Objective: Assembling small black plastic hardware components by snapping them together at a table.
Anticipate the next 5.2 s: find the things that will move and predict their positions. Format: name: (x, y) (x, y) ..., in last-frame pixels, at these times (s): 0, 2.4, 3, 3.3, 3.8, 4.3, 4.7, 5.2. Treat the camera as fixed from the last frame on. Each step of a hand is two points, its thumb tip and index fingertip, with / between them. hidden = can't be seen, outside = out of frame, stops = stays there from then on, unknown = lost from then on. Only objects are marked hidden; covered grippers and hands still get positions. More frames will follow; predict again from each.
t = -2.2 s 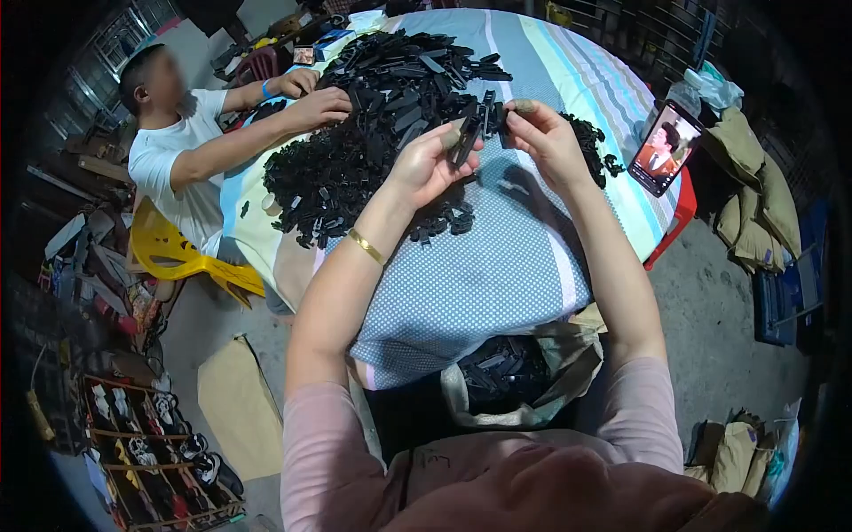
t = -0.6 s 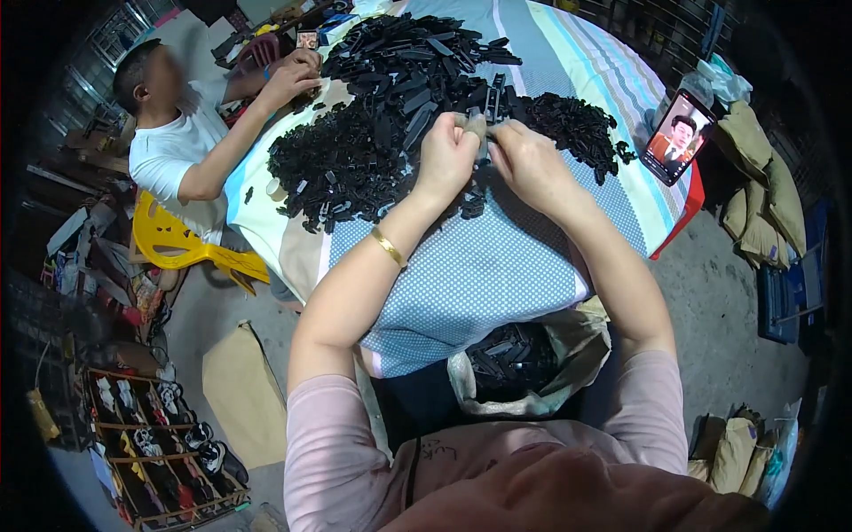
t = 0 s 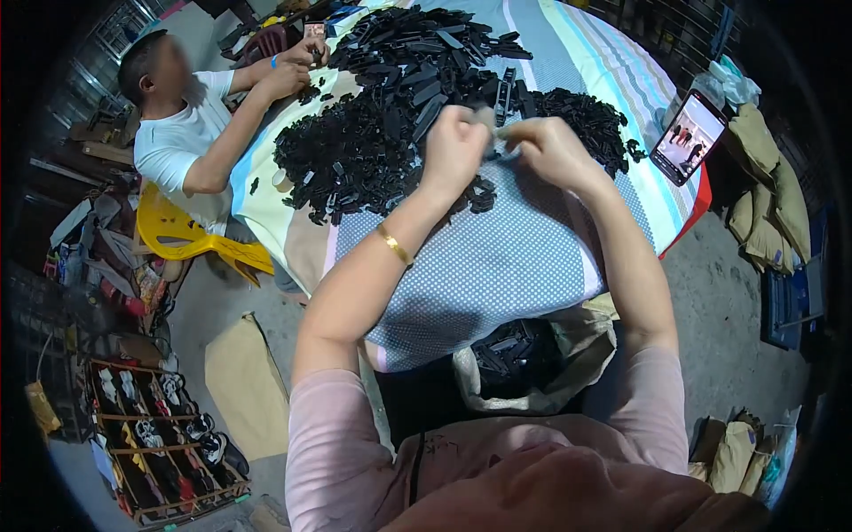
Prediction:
oblong black plastic housing: (485, 130) (530, 245) stops
oblong black plastic housing: hidden (455, 127) (468, 133) (474, 139) (480, 146) (486, 153) (500, 188) (515, 230)
left hand: (489, 124)/(474, 130) (428, 90)/(452, 108) (453, 94)/(482, 117) (459, 96)/(485, 117) (477, 106)/(484, 121) (483, 110)/(482, 127) (449, 94)/(458, 113) (512, 187)/(506, 191)
right hand: (518, 154)/(497, 133) (433, 465)/(404, 476) (492, 129)/(494, 119) (490, 135)/(493, 125) (494, 148)/(502, 141) (493, 165)/(502, 155) (483, 180)/(482, 162) (503, 196)/(499, 176)

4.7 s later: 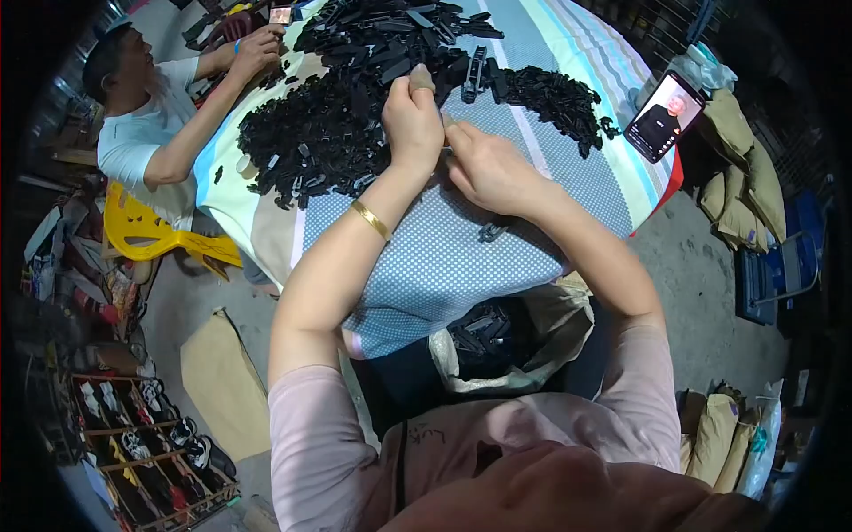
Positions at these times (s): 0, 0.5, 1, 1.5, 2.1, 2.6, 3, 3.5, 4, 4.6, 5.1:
oblong black plastic housing: (473, 163) (489, 206) stops
oblong black plastic housing: hidden hidden hidden (454, 102) (461, 120) (458, 125) (439, 105) (519, 245) stops
oblong black plastic housing: hidden hidden hidden hidden hidden hidden hidden hidden (462, 105) (462, 112) (446, 93)
left hand: (419, 69)/(427, 89) (485, 162)/(478, 167) (377, 91)/(355, 82) (444, 77)/(463, 92) (463, 93)/(470, 106) (450, 94)/(447, 99) (437, 86)/(446, 85) (450, 140)/(459, 124) (455, 95)/(458, 96) (461, 99)/(461, 104) (454, 89)/(437, 88)
right hand: (455, 156)/(452, 137) (475, 173)/(470, 153) (465, 134)/(472, 123) (481, 107)/(477, 88) (477, 127)/(473, 107) (468, 140)/(473, 131) (472, 141)/(457, 122) (476, 163)/(468, 148) (485, 108)/(481, 89) (477, 126)/(477, 113) (472, 141)/(468, 131)

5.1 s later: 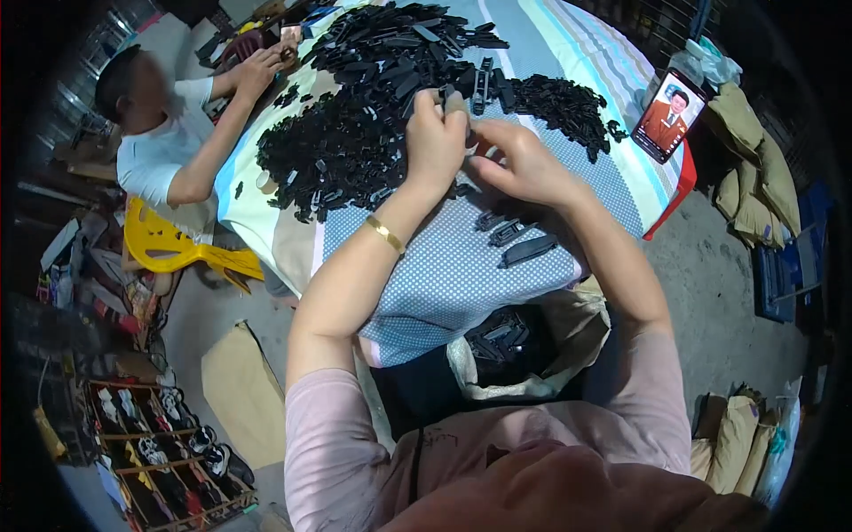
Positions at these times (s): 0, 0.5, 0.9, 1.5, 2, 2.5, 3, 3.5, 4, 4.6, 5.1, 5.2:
oblong black plastic housing: (455, 106) (530, 238) stops
oblong black plastic housing: hidden hidden hidden (439, 113) (452, 109) (452, 108) (453, 121) (444, 116) (528, 216) stops
left hand: (462, 103)/(447, 102) (461, 142)/(464, 143) (412, 150)/(421, 130) (424, 91)/(450, 103) (437, 87)/(465, 96) (436, 87)/(457, 92) (444, 103)/(440, 100) (435, 96)/(430, 99) (447, 103)/(421, 100) (467, 129)/(463, 114) (441, 85)/(460, 89) (443, 85)/(463, 90)
right hand: (482, 153)/(478, 143) (463, 146)/(457, 132) (470, 151)/(472, 140) (488, 132)/(479, 112) (472, 97)/(459, 93) (470, 108)/(473, 94) (463, 132)/(471, 126) (474, 140)/(461, 122) (481, 151)/(476, 140) (474, 107)/(469, 90) stops

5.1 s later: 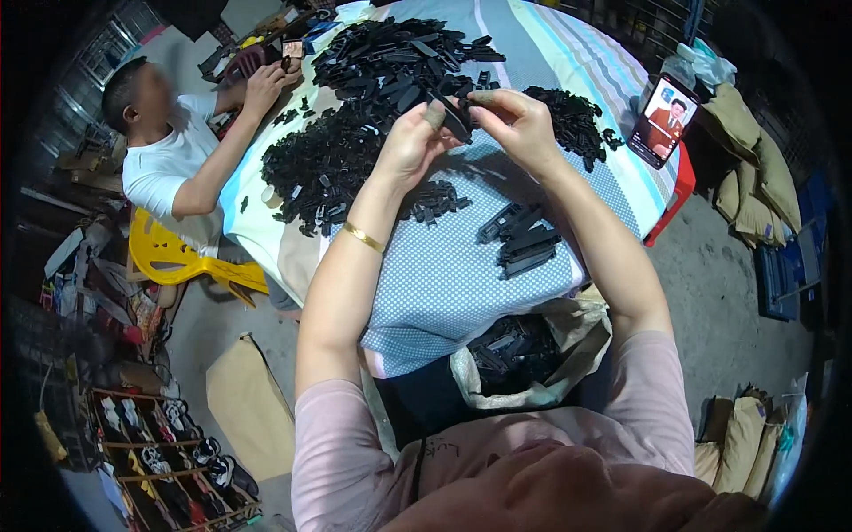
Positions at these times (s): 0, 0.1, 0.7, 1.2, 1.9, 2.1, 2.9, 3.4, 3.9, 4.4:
oblong black plastic housing: (453, 118) (454, 121) (451, 134) (441, 131) (521, 219) stops
oblong black plastic housing: hidden hidden hidden hidden hidden hidden (461, 116) (464, 118) (466, 118) (451, 100)
left hand: (436, 101)/(456, 104) (438, 100)/(458, 105) (447, 114)/(449, 118) (444, 117)/(437, 116) (486, 111)/(466, 102) (476, 105)/(458, 96) (451, 112)/(454, 100) (453, 115)/(462, 105) (456, 109)/(464, 103) (460, 106)/(458, 93)
right hand: (472, 115)/(467, 98) (469, 120)/(464, 102) (464, 144)/(464, 133) (476, 140)/(459, 124) (504, 129)/(517, 119) (510, 119)/(517, 115) (496, 114)/(485, 90) (483, 116)/(479, 100) (479, 122)/(473, 104) (472, 111)/(469, 101)

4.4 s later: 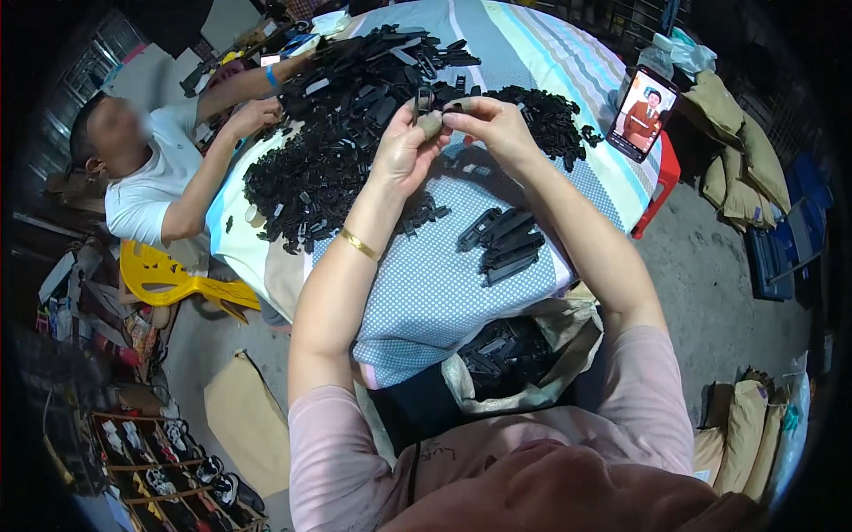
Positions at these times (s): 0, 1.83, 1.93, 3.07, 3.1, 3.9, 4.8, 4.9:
oblong black plastic housing: (423, 109) (447, 124) (447, 123) (526, 235) stops
left hand: (434, 114)/(432, 101) (443, 132)/(445, 125) (444, 131)/(446, 122) (477, 154)/(470, 146) (458, 137)/(444, 128) (442, 141)/(439, 114) (444, 132)/(444, 112) (443, 131)/(443, 109)
right hand: (446, 118)/(443, 107) (459, 126)/(468, 121) (459, 125)/(468, 121) (469, 130)/(463, 110) (467, 128)/(460, 110) (457, 117)/(447, 111) (460, 128)/(463, 120) (459, 126)/(464, 117)

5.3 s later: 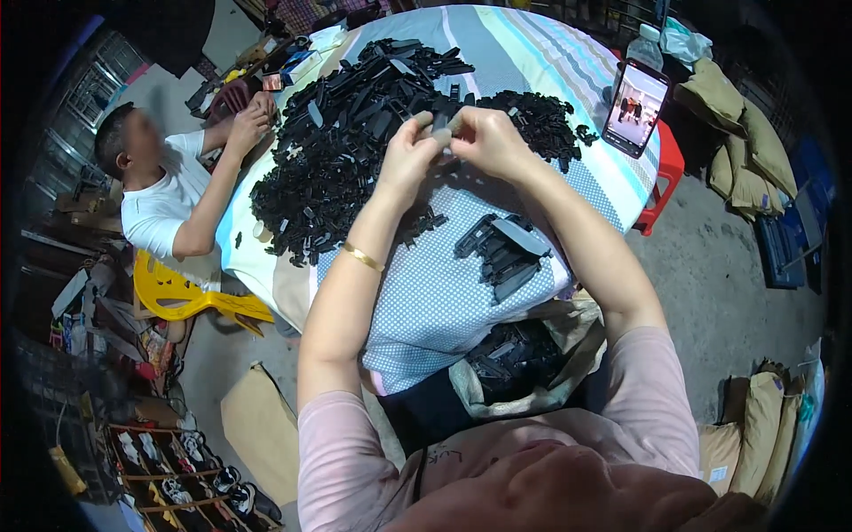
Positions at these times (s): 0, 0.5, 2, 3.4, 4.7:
oblong black plastic housing: (441, 126) (443, 122) (478, 231) stops
left hand: (438, 129)/(435, 115) (436, 134)/(447, 143) (401, 155)/(382, 148) (423, 129)/(427, 117) (439, 136)/(440, 135)
right hand: (448, 140)/(455, 130) (448, 137)/(451, 127) (438, 164)/(453, 149) (448, 133)/(446, 118) (469, 139)/(461, 129)

